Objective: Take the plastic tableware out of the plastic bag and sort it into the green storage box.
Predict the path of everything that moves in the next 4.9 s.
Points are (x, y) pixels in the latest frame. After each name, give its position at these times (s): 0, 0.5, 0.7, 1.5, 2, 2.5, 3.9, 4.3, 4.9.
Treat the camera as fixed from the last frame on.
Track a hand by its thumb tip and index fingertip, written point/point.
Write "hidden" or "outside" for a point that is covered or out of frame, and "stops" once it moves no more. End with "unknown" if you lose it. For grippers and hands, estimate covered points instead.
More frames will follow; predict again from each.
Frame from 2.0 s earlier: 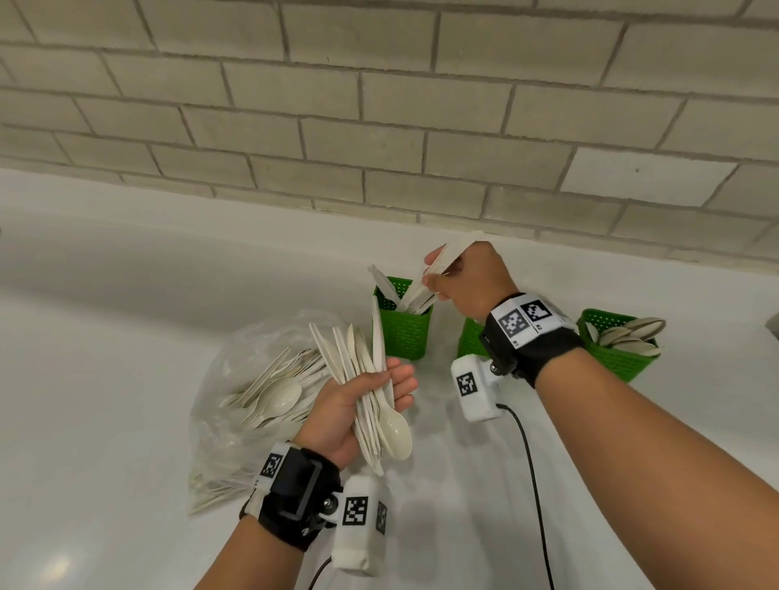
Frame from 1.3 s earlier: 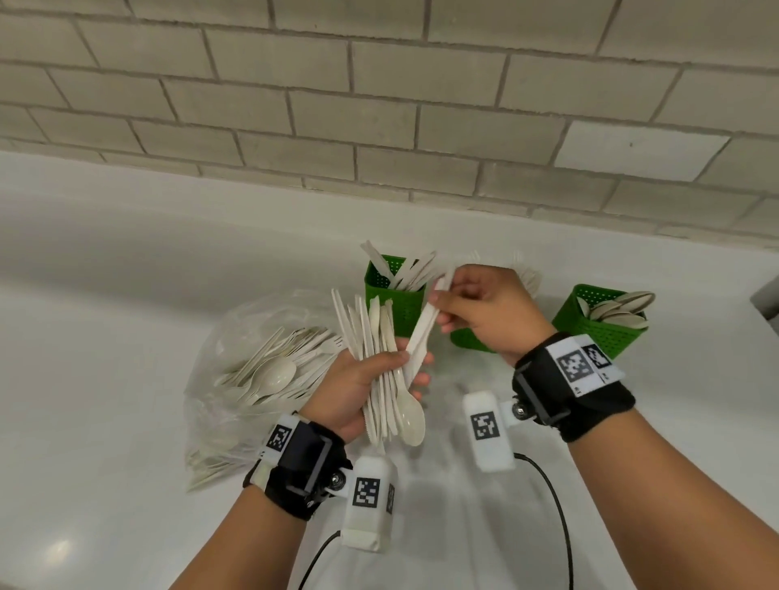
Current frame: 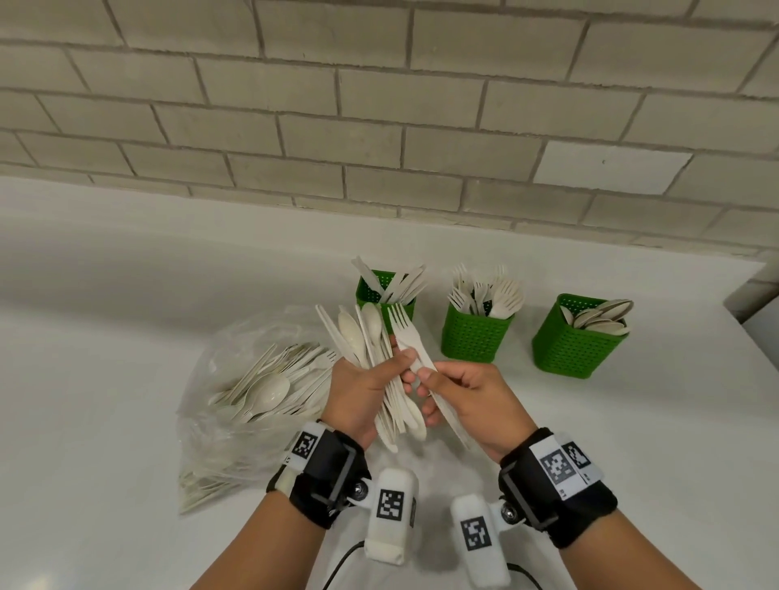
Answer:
slim bunch of white plastic cutlery: (377, 369) (323, 232) (323, 229) (383, 346) (406, 375) (391, 383) (372, 220) (418, 286) (446, 337)
white plastic fork: (426, 369) (491, 328) (496, 325) (536, 288) hidden hidden hidden hidden hidden
white plastic spoon: (405, 401) (405, 390) (405, 385) (404, 366) (431, 404) (454, 362) (512, 347) (547, 350) (608, 307)
white plastic fork: hidden hidden hidden hidden hidden hidden (453, 251) (460, 297) hidden
left hand: (410, 354)/(407, 349) (362, 230)/(355, 222) (360, 225)/(354, 219) (406, 327)/(417, 311) (440, 362)/(449, 344) (434, 375)/(432, 352) (418, 220)/(414, 212) (453, 278)/(450, 273) (474, 308)/(494, 301)
right hand: (422, 370)/(408, 376) (490, 333)/(481, 318) (493, 332)/(483, 321) (531, 289)/(530, 293) (438, 310)/(436, 315) (480, 322)/(488, 312) (545, 378)/(525, 364) (542, 383)/(532, 371) (611, 279)/(612, 281)

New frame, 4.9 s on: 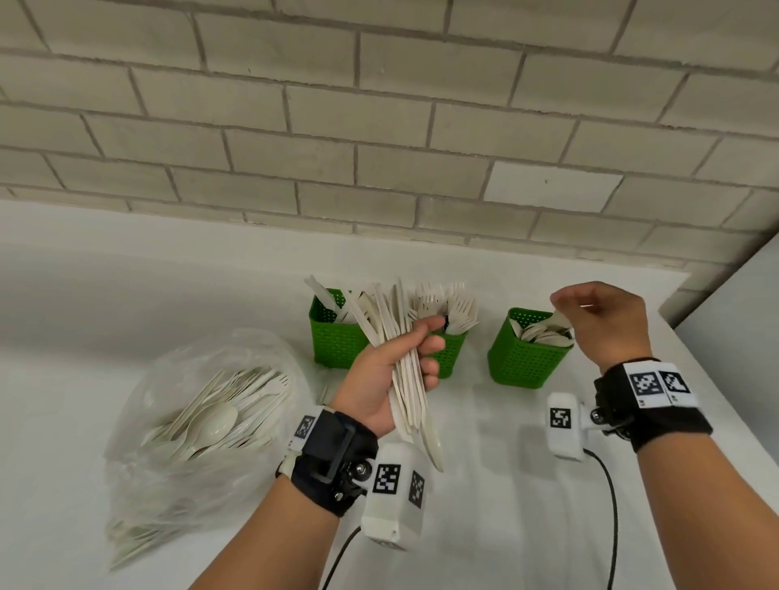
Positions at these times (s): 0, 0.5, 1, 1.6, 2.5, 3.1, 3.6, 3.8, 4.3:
slim bunch of white plastic cutlery: (398, 359) (380, 352) (367, 386) (371, 392) (337, 380) (332, 391) (349, 396) (357, 401) (375, 385)
white plastic spoon: (424, 420) (416, 398) (466, 362) (559, 321) hidden hidden hidden hidden hidden
white plastic knife: hidden hidden hidden hidden (384, 353) (361, 303) hidden hidden hidden
white plastic spoon: hidden hidden hidden hidden (348, 353) (343, 368) (378, 369) (499, 300) (539, 326)
white plastic fork: hidden hidden hidden hidden hidden hidden hidden (369, 422) (389, 391)
left hand: (425, 329)/(444, 321) (390, 315)/(407, 301) (399, 368)/(409, 350) (393, 372)/(412, 350) (360, 346)/(372, 325) (353, 362)/(371, 340) (386, 381)/(403, 372) (391, 378)/(409, 374) (399, 350)/(420, 343)
right hand: (555, 295)/(556, 297) (423, 399)/(417, 406) (507, 354)/(506, 337) (586, 306)/(567, 284) (440, 370)/(434, 368) (385, 281)/(372, 270) (379, 330)/(376, 324) (529, 272)/(528, 259) (547, 322)/(544, 308)

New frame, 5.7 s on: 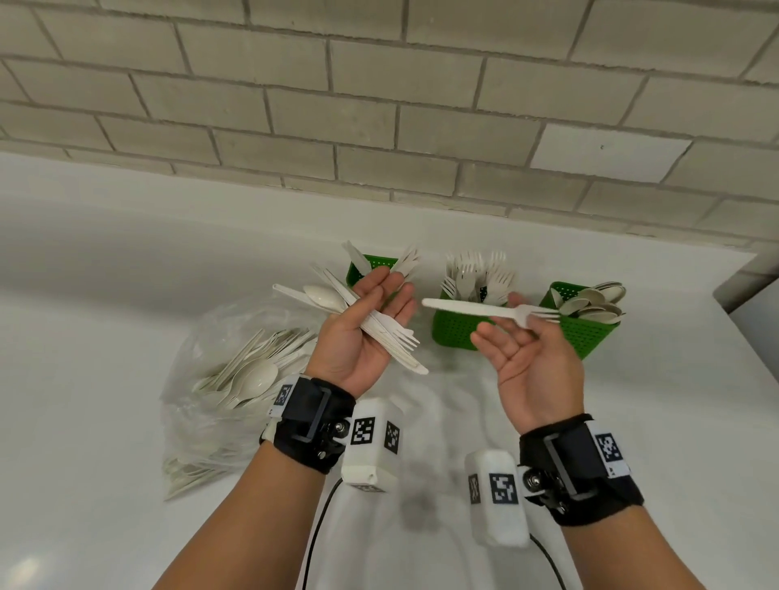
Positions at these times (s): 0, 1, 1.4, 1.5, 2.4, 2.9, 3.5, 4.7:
slim bunch of white plastic cutlery: (359, 319) (360, 315) (362, 317) (365, 313) (433, 331) (422, 349) (428, 358) (393, 339)
white plastic fork: (491, 310) (459, 354) (457, 356) (464, 351) (516, 339) (457, 356) (459, 348) (482, 288)
white plastic fork: hidden hidden hidden hidden (439, 316) (421, 340) (442, 335) (464, 290)
pair of white plastic knives: hidden hidden hidden hidden (454, 307) (451, 331) hidden (395, 327)
white plastic spoon: (359, 324) (361, 321) (362, 324) (355, 320) (407, 351) (404, 363) (415, 366) (388, 359)
left hand: (382, 293)/(390, 270) (389, 294)/(399, 274) (372, 281)/(399, 271) (356, 274)/(383, 265) (435, 329)/(451, 344) (437, 353)/(444, 349) (439, 359)/(455, 345) (411, 323)/(440, 313)
right hand: (527, 314)/(510, 297) (421, 327)/(422, 334) (421, 329)/(418, 333) (430, 326)/(427, 328) (507, 301)/(482, 309) (480, 313)/(469, 321) (463, 304)/(469, 312) (494, 271)/(487, 259)

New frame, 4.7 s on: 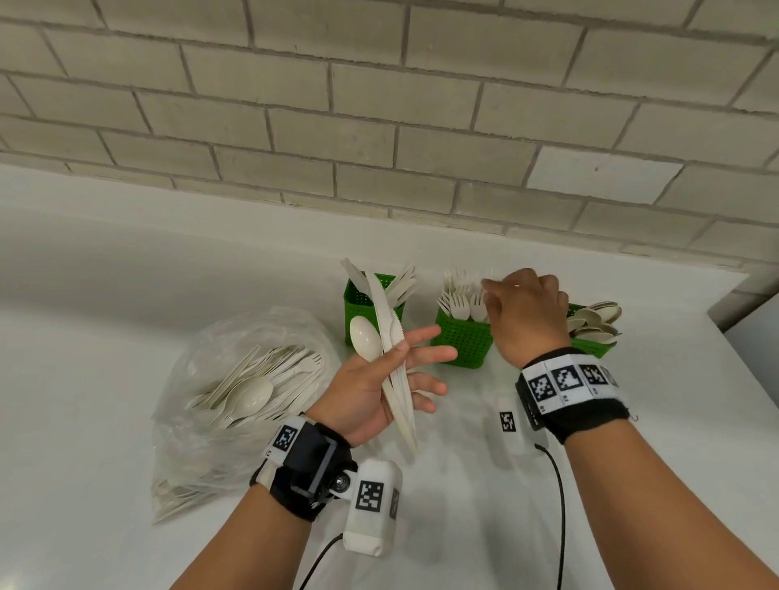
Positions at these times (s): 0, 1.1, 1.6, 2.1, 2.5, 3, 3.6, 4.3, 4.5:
clear plastic bag of cutlery: (243, 408) (243, 408) (243, 408) (243, 408) (243, 408) (243, 408) (243, 408) (233, 398) (230, 395)
pair of white plastic knives: (392, 347) (434, 312) (397, 277) hidden hidden hidden hidden hidden hidden
white plastic spoon: (385, 380) (384, 389) (367, 390) (374, 373) (489, 342) (605, 322) hidden hidden hidden
left hand: (408, 343)/(438, 333) (412, 351)/(438, 349) (388, 350)/(414, 350) (405, 342)/(417, 355) (465, 378)/(468, 364) (457, 363)/(468, 356) (209, 405)/(161, 370) (182, 398)/(191, 351) (173, 392)/(187, 348)
right hand: (491, 290)/(485, 278) (458, 266)/(456, 265) (413, 254)/(418, 257) (376, 328)/(368, 314) (536, 309)/(538, 295) (619, 307)/(607, 300) (283, 392)/(260, 368) (243, 427)/(225, 391) (248, 415)/(218, 382)

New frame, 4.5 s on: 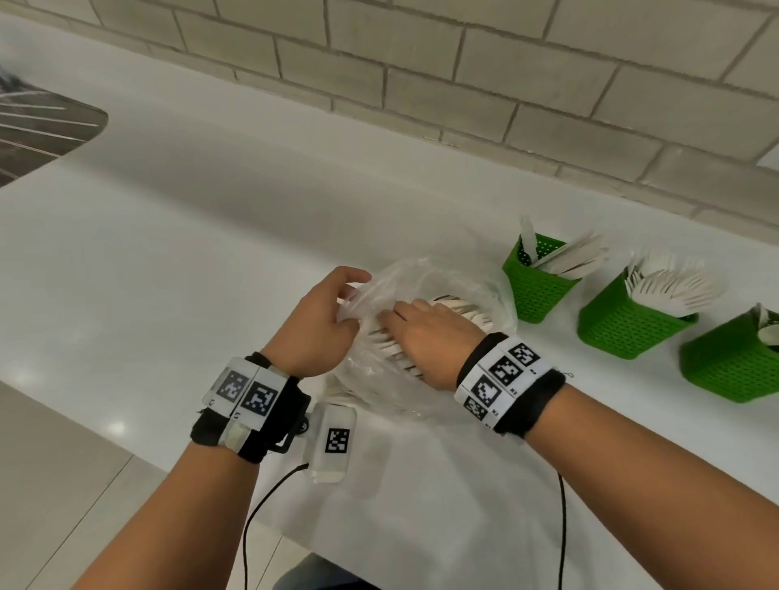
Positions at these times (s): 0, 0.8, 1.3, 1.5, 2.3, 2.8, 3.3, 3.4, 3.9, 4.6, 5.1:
clear plastic bag of cutlery: (420, 335) (401, 328) (409, 315) (428, 318) (428, 318) (428, 318) (422, 326) (422, 325) (404, 326) stops
thick bunch of white plastic cutlery: hidden (437, 280) (504, 238) (497, 236) (473, 260) (604, 237) (598, 249) (623, 243) (619, 263) (747, 332) (647, 376)
left hand: (353, 318)/(370, 279) (335, 329)/(366, 294) (349, 317)/(363, 273) (428, 315)/(405, 241) (465, 328)/(440, 247) (457, 331)/(433, 248) (433, 310)/(434, 306) (425, 314)/(426, 312) (485, 322)/(493, 292) (684, 440)/(663, 346) (675, 438)/(649, 366)
right hand: (411, 354)/(384, 317) (436, 318)/(436, 298) (469, 252)/(469, 243) (470, 241)/(471, 233) (437, 273)/(443, 257) (538, 241)/(557, 227) (557, 230)/(579, 229) (585, 224)/(601, 226) (583, 246)/(604, 243) (669, 328)/(714, 321) (615, 394)/(625, 371)

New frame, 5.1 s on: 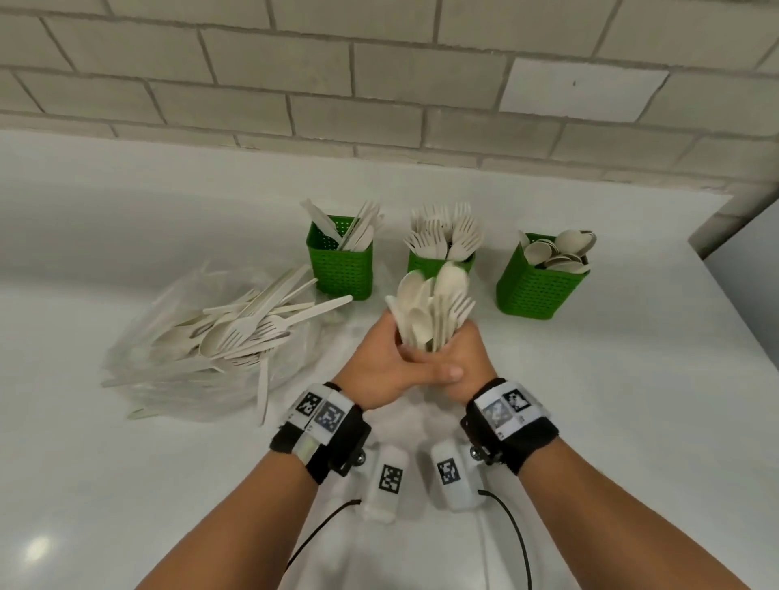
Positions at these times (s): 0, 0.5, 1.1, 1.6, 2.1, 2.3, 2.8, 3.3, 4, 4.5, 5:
thick bunch of white plastic cutlery: (428, 322) (396, 316) (382, 316) (388, 331) (369, 314) (367, 312) (368, 324) (390, 352) (392, 335) (405, 347) (371, 333)
white plastic fork: hidden hidden (415, 311) (463, 319) (487, 354) (471, 356) (492, 364) (512, 362) (469, 352) (455, 349) (506, 219)
nested white plastic spoon and fork: hidden hidden hidden hidden hidden hidden (460, 314) (485, 314) (418, 318) (434, 327) (394, 308)
left hand: (454, 371)/(434, 313) (423, 295)/(427, 299) (404, 288)/(404, 288) (410, 297)/(413, 291) (386, 278)/(391, 278) (390, 281)/(397, 282) (403, 299)/(399, 299) (431, 337)/(435, 336) (424, 326)/(428, 327) (443, 356)/(446, 346) (400, 319)/(408, 316)
right hand: (409, 347)/(410, 323) (398, 385)/(402, 344) (452, 338)/(440, 353) (476, 326)/(468, 314) (448, 334)/(451, 327) (432, 336)/(429, 324) (457, 314)/(456, 302) (494, 283)/(501, 310) (512, 266)/(461, 281) (454, 289)/(463, 295) (497, 174)/(510, 181)

